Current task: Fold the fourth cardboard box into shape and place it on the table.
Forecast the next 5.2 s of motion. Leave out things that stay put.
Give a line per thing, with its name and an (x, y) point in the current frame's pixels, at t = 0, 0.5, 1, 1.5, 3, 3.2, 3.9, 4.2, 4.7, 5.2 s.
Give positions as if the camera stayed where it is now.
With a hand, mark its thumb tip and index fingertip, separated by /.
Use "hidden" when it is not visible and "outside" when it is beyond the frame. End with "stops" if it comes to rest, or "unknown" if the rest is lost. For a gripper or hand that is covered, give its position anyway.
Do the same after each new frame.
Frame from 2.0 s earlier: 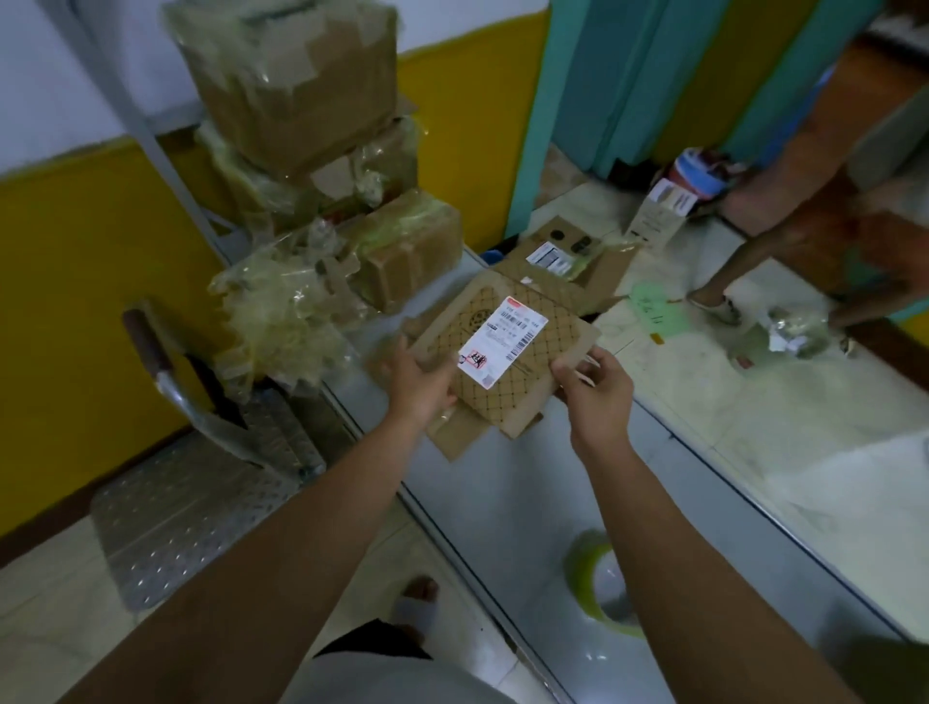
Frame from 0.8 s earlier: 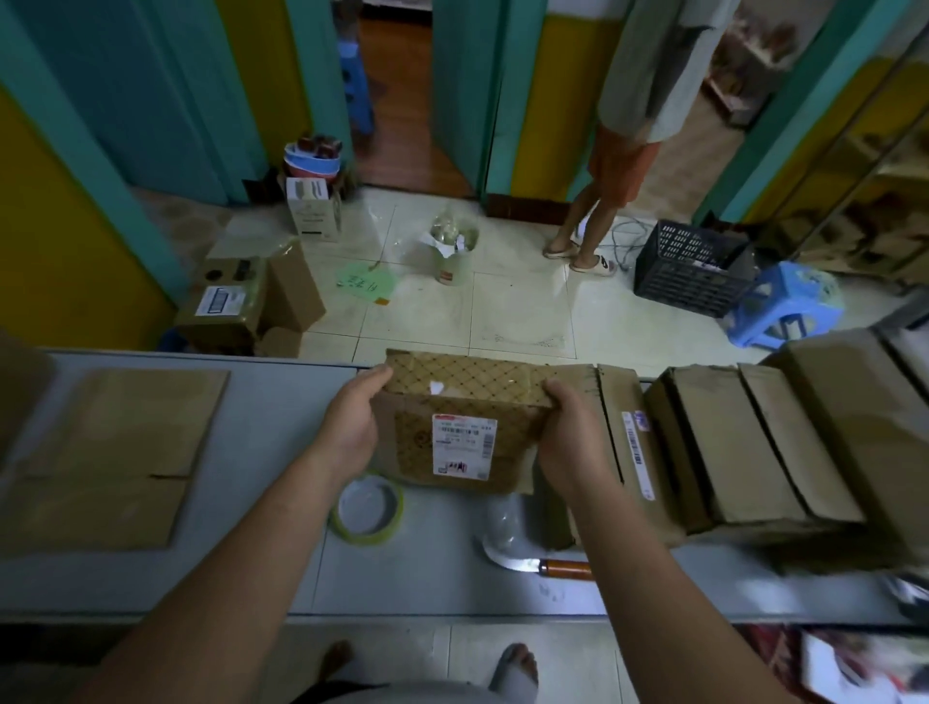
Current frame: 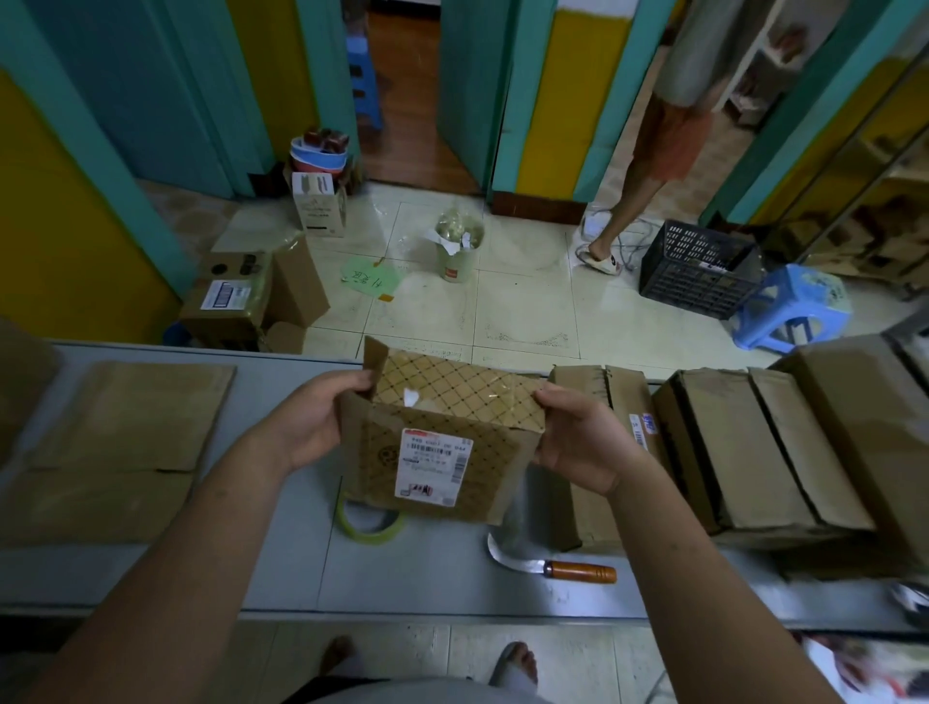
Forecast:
small diamond-patterned cardboard box with white label: (443, 433) (449, 412) (438, 414) (456, 388) (462, 418) (464, 406) (451, 405) (459, 410) (461, 417) (453, 421)
left hand: (376, 377)/(403, 382) (366, 386)/(391, 372) (361, 389)/(387, 366) (379, 393)/(393, 368) (418, 428)/(402, 416) (410, 437)/(405, 413) (415, 462)/(401, 418) (362, 350)/(394, 376) (390, 384)/(406, 375) (382, 379)/(398, 370)
right hand: (530, 395)/(502, 395) (541, 383)/(509, 387) (528, 399)/(499, 403) (525, 389)/(510, 375) (509, 444)/(527, 431) (503, 449)/(514, 422) (531, 457)/(509, 451) (554, 395)/(519, 406) (528, 396)/(514, 395) (527, 400)/(500, 401)

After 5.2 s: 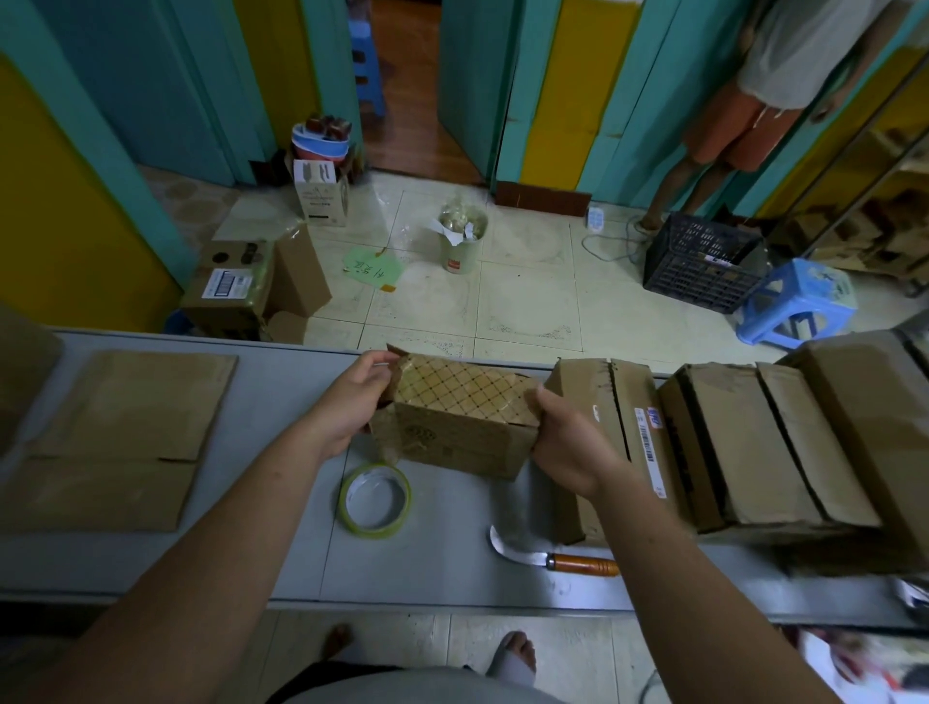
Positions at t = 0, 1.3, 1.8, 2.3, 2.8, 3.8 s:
left hand: (386, 370)/(403, 361) (363, 351)/(391, 370) (361, 363)/(394, 380) (395, 390)/(404, 370) (379, 355)/(409, 369) (433, 371)/(448, 404)
right hand: (532, 393)/(505, 394) (529, 399)/(514, 426) (501, 400)/(504, 393) (502, 399)/(505, 392) (521, 408)/(522, 402) (530, 408)/(531, 403)

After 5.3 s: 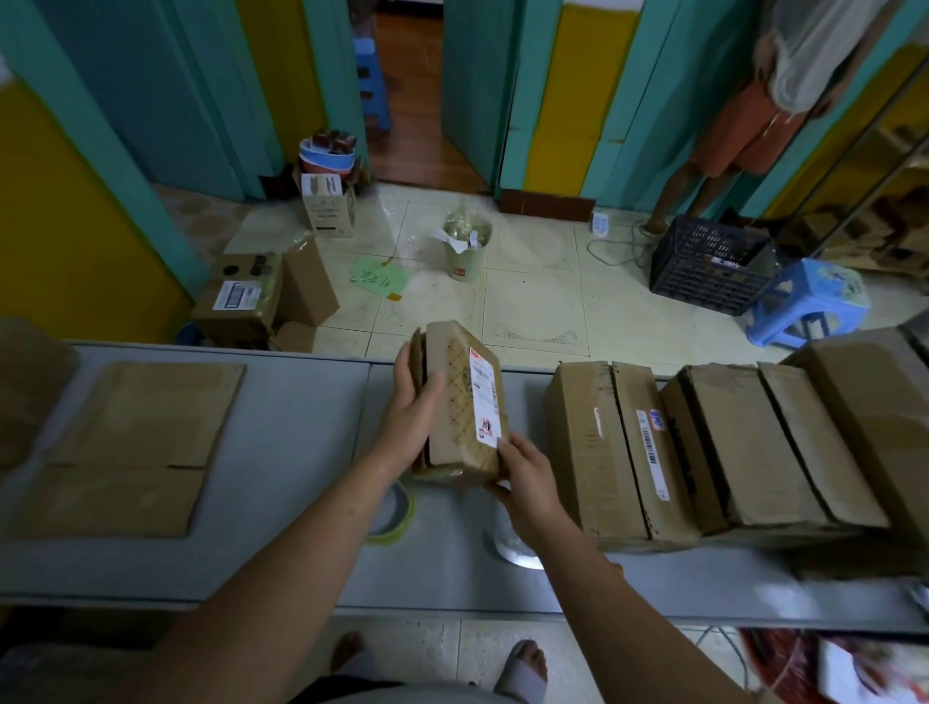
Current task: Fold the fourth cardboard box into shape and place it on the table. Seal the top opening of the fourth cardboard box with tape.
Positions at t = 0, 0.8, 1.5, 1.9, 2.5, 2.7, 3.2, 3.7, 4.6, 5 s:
small diamond-patterned cardboard box with white label: (459, 402) (449, 368) (454, 362) (446, 375) (447, 381) (449, 377) (441, 373) (449, 413) (437, 419) (437, 419)
yellow-green roll of clear tape: (382, 509) (382, 509) (382, 509) (382, 509) (382, 509) (382, 509) (382, 509) (382, 509) (348, 469) (362, 458)
left hand: (444, 372)/(410, 338) (413, 361)/(431, 374) (451, 381)/(438, 327) (437, 407)/(445, 338) (459, 396)/(451, 337) (462, 389)/(445, 330) (411, 410)/(423, 354) (418, 473)/(430, 413) (322, 461)/(344, 444) (331, 465)/(349, 443)
right hand: (501, 441)/(491, 434) (464, 415)/(490, 377) (481, 429)/(488, 420) (515, 412)/(517, 397) (469, 385)/(483, 342) (465, 382)/(482, 340) (474, 416)/(474, 362) (499, 468)/(485, 436) (384, 481)/(377, 449) (390, 470)/(392, 440)

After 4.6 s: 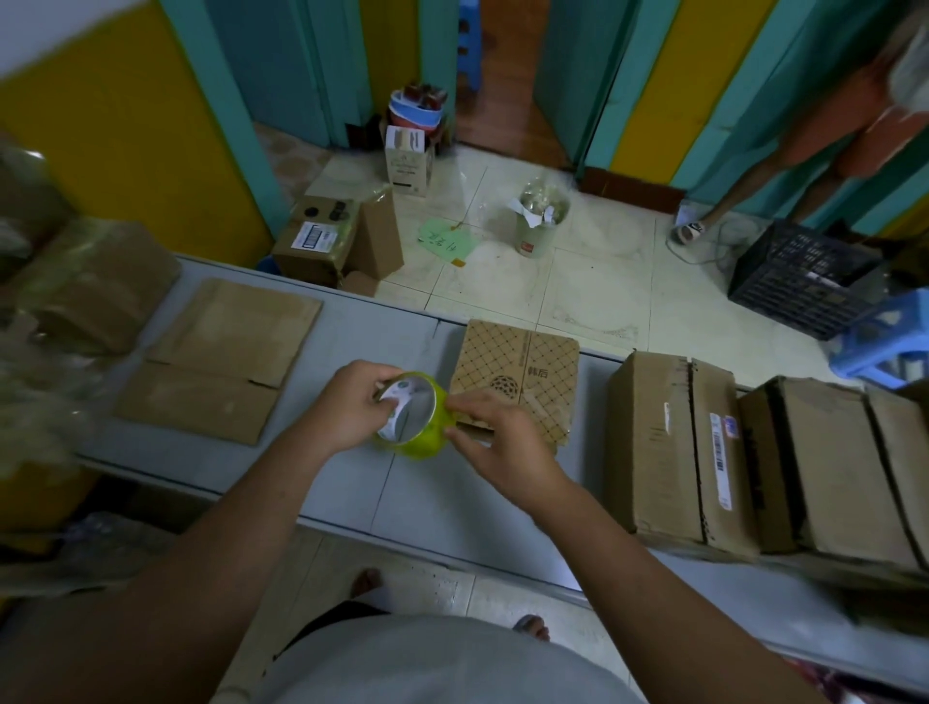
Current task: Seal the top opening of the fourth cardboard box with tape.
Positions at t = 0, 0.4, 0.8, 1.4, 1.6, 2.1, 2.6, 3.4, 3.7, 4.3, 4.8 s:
yellow-green roll of clear tape: (412, 414) (427, 406) (435, 409) (444, 409) (406, 406) (416, 427) (365, 402) (382, 399) (385, 394) (421, 391) (421, 391)
left hand: (390, 402)/(412, 390) (397, 407)/(416, 390) (409, 413)/(428, 375) (441, 445)/(421, 434) (433, 420)/(376, 424) (421, 406)/(377, 424) (395, 430)/(358, 429) (391, 436)/(375, 425) (390, 431)/(406, 393) (482, 426)/(516, 383) (483, 378)/(519, 354)
right hand: (449, 430)/(446, 399) (457, 421)/(462, 393) (477, 398)/(471, 401) (506, 398)/(508, 419) (510, 420)/(507, 438) (545, 425)/(537, 434) (590, 430)/(588, 446) (581, 460)/(579, 463) (577, 438)/(576, 446) (576, 472)/(578, 481) (579, 451)/(581, 462)

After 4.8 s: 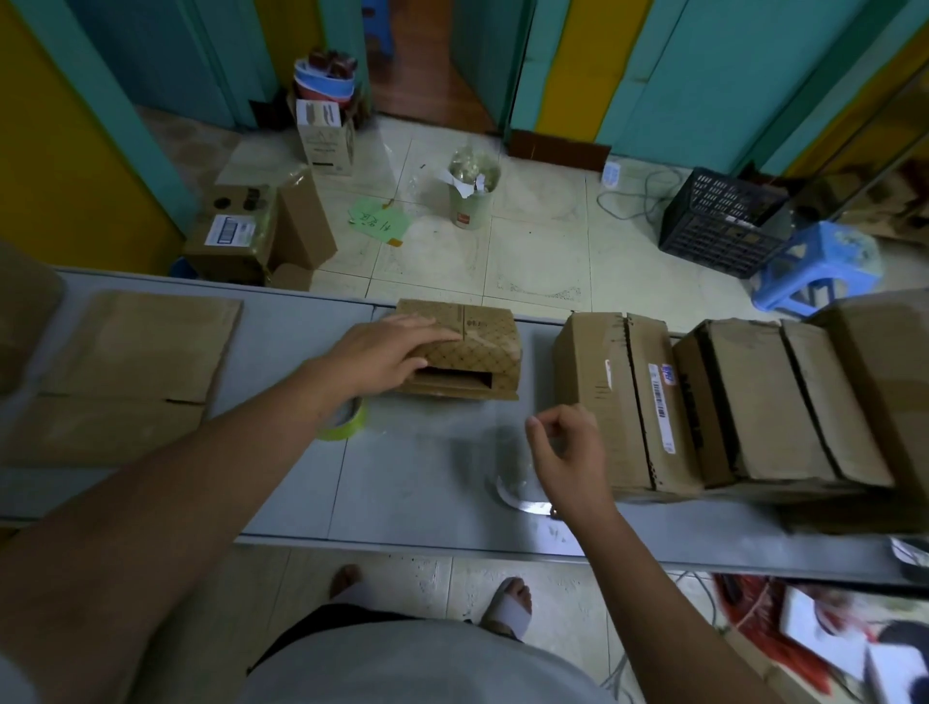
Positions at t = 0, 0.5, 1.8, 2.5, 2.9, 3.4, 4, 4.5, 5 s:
small diamond-patterned cardboard box with white label: (456, 348) (453, 343) (465, 308) (469, 308) (481, 323) (481, 334) (473, 324) (483, 332) (486, 334)
left hand: (424, 362)/(458, 331) (440, 379)/(443, 371) (449, 342)/(449, 336) (469, 351)/(450, 284) (465, 360)/(475, 306) (463, 380)/(476, 323) (461, 365)/(466, 311) (467, 377)/(468, 320) (471, 381)/(472, 325)
right hand: (528, 422)/(530, 433) (515, 388)/(518, 401) (508, 359)/(512, 367) (502, 339)/(505, 352) (527, 311)/(523, 320) (548, 322)/(547, 335) (540, 314)/(547, 330) (547, 314)/(552, 325) (550, 315)/(557, 329)

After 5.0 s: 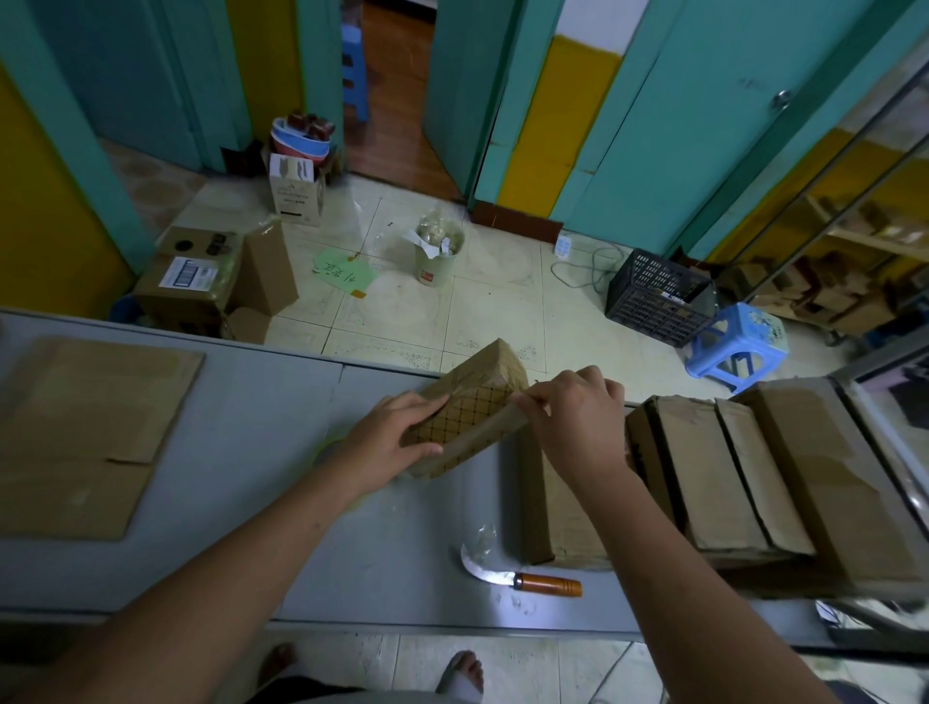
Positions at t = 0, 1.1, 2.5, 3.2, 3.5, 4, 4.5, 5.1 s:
small diamond-patterned cardboard box with white label: (464, 408) (458, 414) (495, 371) (465, 400) (461, 394) (460, 396) (456, 395) (482, 379)
yellow-green roll of clear tape: (341, 472) (341, 472) (377, 471) (300, 496) (285, 463) (272, 435) (249, 398) (262, 404)
left hand: (442, 447)/(445, 392) (428, 454)/(432, 401) (403, 486)/(396, 452) (327, 463)/(332, 449) (322, 417)/(329, 407) (304, 404)/(312, 395) (291, 369)/(298, 367) (302, 370)/(315, 371)
right hand: (521, 389)/(527, 401) (495, 394)/(514, 369) (498, 382)/(552, 340) (486, 395)/(530, 351) (480, 397)/(518, 343) (489, 428)/(502, 361) (485, 427)/(495, 360) (516, 420)/(537, 345)

